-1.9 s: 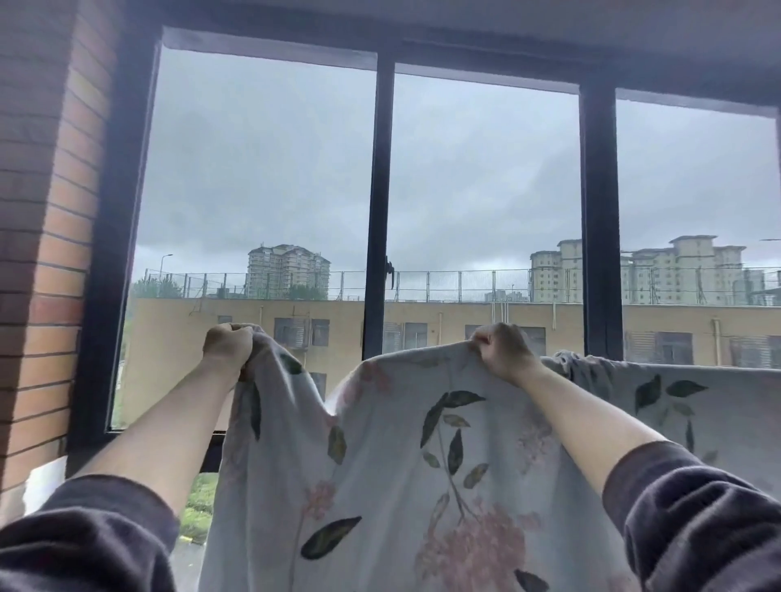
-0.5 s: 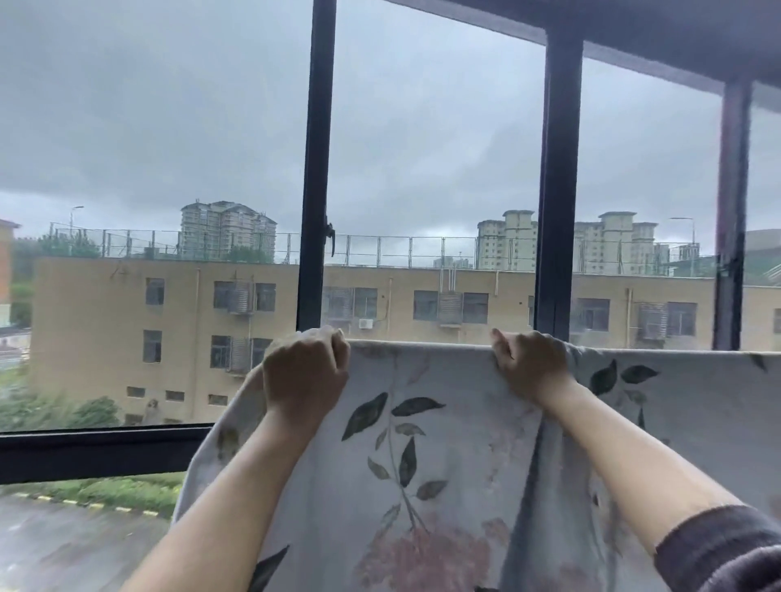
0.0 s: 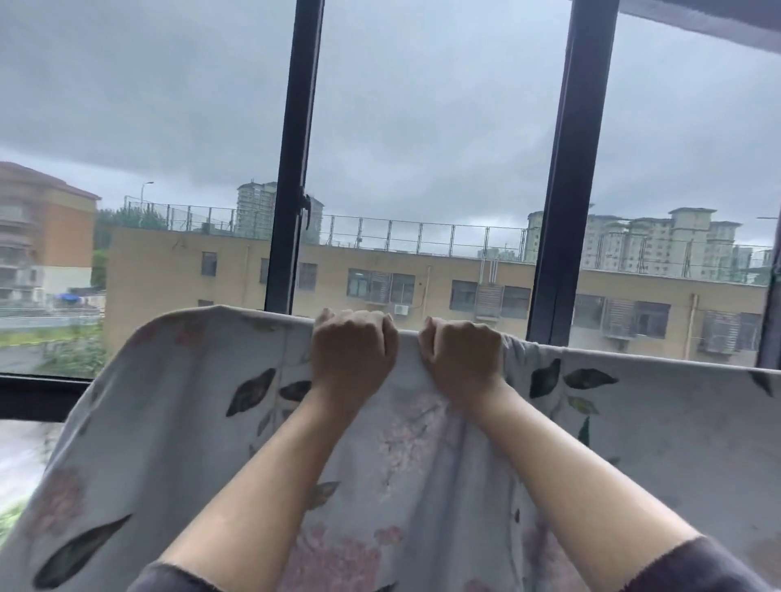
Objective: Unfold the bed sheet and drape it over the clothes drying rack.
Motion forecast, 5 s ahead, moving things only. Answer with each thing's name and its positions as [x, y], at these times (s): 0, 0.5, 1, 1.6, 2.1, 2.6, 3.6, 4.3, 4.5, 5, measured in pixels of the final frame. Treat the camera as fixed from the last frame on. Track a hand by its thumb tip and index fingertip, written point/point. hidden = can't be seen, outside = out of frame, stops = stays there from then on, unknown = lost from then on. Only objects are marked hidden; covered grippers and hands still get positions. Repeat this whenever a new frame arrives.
floral bed sheet: [421, 470] [486, 475] [516, 463] [573, 477] [567, 475] [659, 489] [737, 494] outside outside outside
left hand: [382, 318]/[374, 348] [396, 317]/[392, 347] [416, 310]/[414, 341] [491, 322]/[467, 352] [483, 320]/[462, 348] [631, 344]/[610, 372] [622, 337]/[600, 362] [762, 361]/[749, 386] [761, 361]/[744, 385] [764, 361]/[761, 386]
right hand: [433, 320]/[444, 352] [559, 329]/[560, 349] [638, 344]/[618, 342] [630, 331]/[618, 317] [669, 333]/[638, 346] [702, 350]/[708, 377] outside outside outside outside

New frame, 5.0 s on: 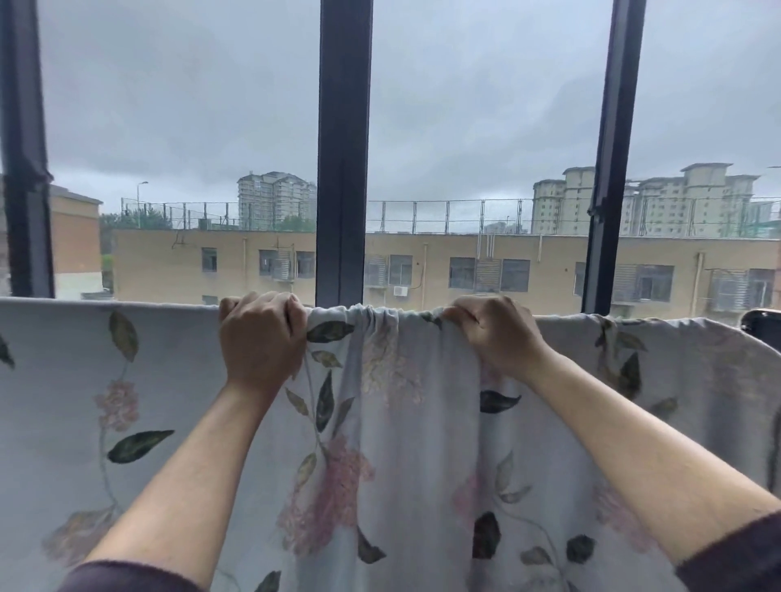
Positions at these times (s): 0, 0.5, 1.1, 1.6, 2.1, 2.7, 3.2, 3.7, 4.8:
floral bed sheet: [390, 452] [368, 448] [367, 446] [473, 453] [528, 453] [582, 461] [622, 459] [665, 456] [691, 443]
left hand: [285, 297]/[288, 324] [286, 298]/[290, 327] [296, 294]/[290, 325] [503, 306]/[489, 322] [519, 304]/[500, 336] [608, 314]/[587, 335] [698, 320]/[673, 330] [757, 342]/[721, 332] [757, 325]/[759, 332]
right hand: [443, 307]/[458, 325] [501, 265]/[494, 270] [513, 313]/[518, 323] [638, 323]/[626, 320] [690, 301]/[681, 306] outside outside outside outside

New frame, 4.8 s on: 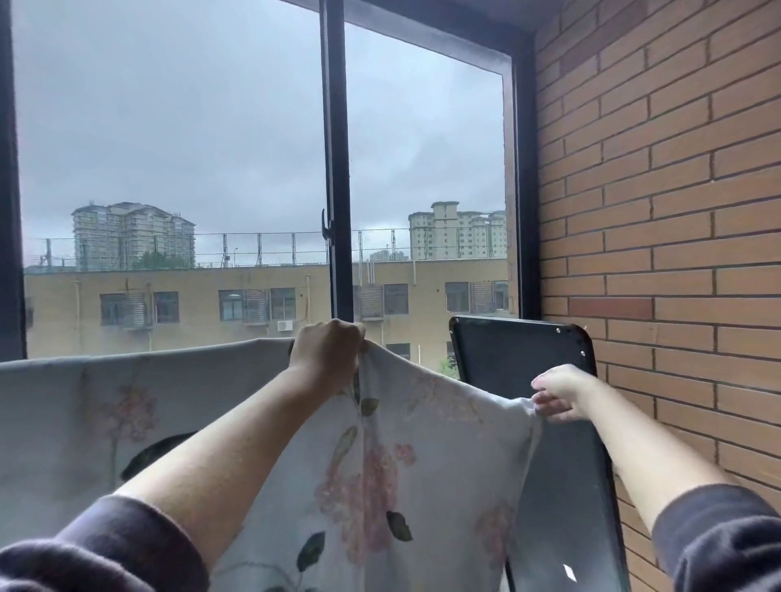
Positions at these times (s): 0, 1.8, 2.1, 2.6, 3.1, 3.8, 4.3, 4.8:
floral bed sheet: [299, 476] [334, 460] [329, 461] [230, 481] [220, 537] [401, 521] [355, 526] [244, 578]
left hand: [341, 338]/[351, 344] [363, 332]/[330, 340] [328, 342]/[305, 355] [349, 442]/[356, 399] outside/[362, 570] [419, 349]/[405, 341] [418, 365]/[427, 335] outside/[406, 585]
right hand: [534, 387]/[532, 391] [555, 314]/[552, 320] [546, 319]/[545, 323] [479, 435]/[486, 410] [496, 508]/[508, 480] [556, 362]/[554, 332] [522, 396]/[521, 353] [477, 554]/[482, 509]

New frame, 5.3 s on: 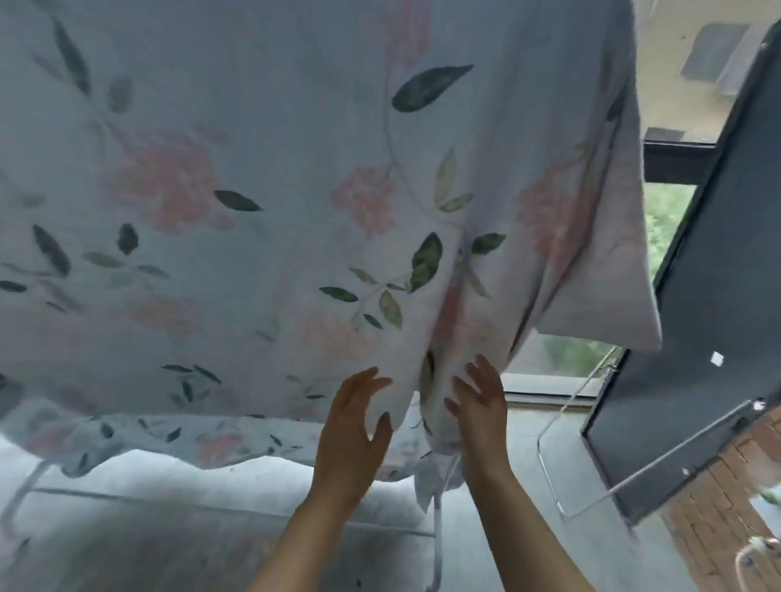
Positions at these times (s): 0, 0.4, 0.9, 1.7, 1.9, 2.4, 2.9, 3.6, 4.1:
floral bed sheet: [317, 232] [317, 232] [317, 232] [317, 232] [317, 232] outside outside outside outside
left hand: [383, 414]/[391, 380] [55, 460]/[50, 427] outside outside outside outside outside outside outside
right hand: [455, 373]/[473, 352] [155, 396]/[138, 375] outside outside outside outside outside outside outside

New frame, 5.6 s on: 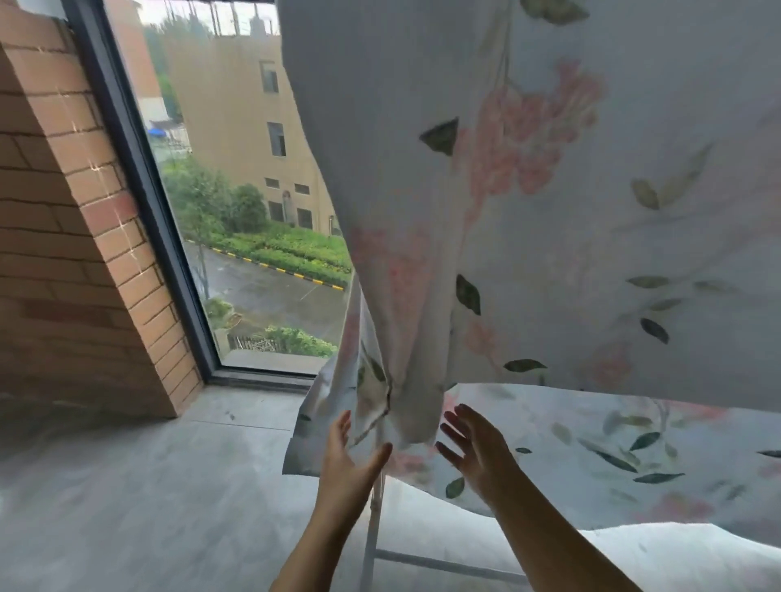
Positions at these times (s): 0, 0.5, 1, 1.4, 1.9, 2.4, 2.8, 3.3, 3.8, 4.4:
floral bed sheet: [549, 256] [524, 289] [503, 298] [479, 303] [494, 301] [478, 300] [483, 297] [482, 296] [490, 301] [519, 293]
left hand: [396, 441]/[356, 406] [322, 423]/[320, 404] [300, 451]/[296, 446] [281, 468]/[275, 462] [283, 450]/[283, 437] [292, 471]/[295, 463] [298, 470]/[302, 463] [303, 485]/[306, 477] [316, 512]/[318, 507] [413, 510]/[418, 515]
right hand: [459, 414]/[451, 409] [440, 418]/[433, 404] [415, 454]/[412, 454] [395, 467]/[391, 474] [459, 439]/[452, 414] [455, 464]/[460, 443] [462, 474]/[465, 449] [472, 486]/[476, 462] [484, 514]/[487, 493] [599, 510]/[587, 499]

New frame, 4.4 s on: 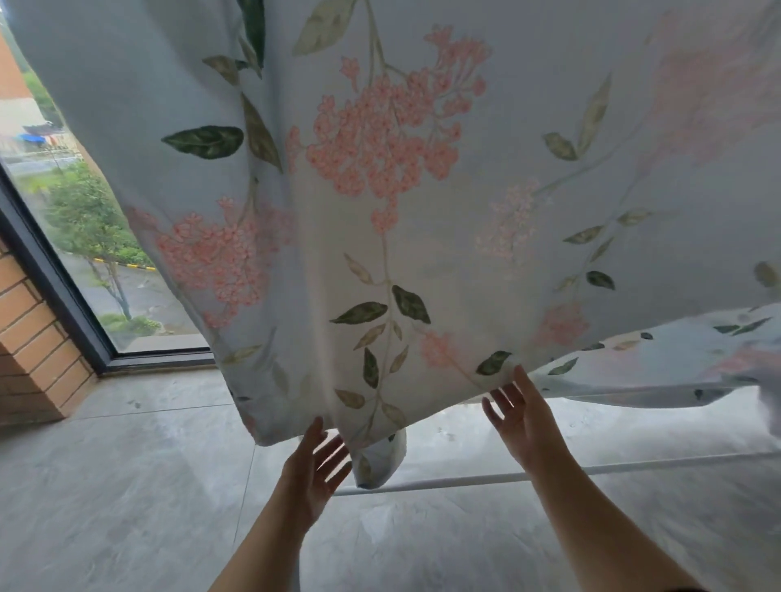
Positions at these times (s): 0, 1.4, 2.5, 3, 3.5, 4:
floral bed sheet: [427, 207] [420, 222] [560, 187] stops
left hand: [324, 419]/[335, 428] [326, 435]/[325, 437] [455, 404]/[464, 408] [547, 356]/[551, 363] [603, 359]/[596, 358] [588, 358]/[590, 357]
right hand: [508, 367]/[499, 366] [486, 397]/[473, 406] [574, 379]/[570, 379] [687, 341]/[680, 341] [765, 323]/[741, 322] [709, 312]/[701, 306]

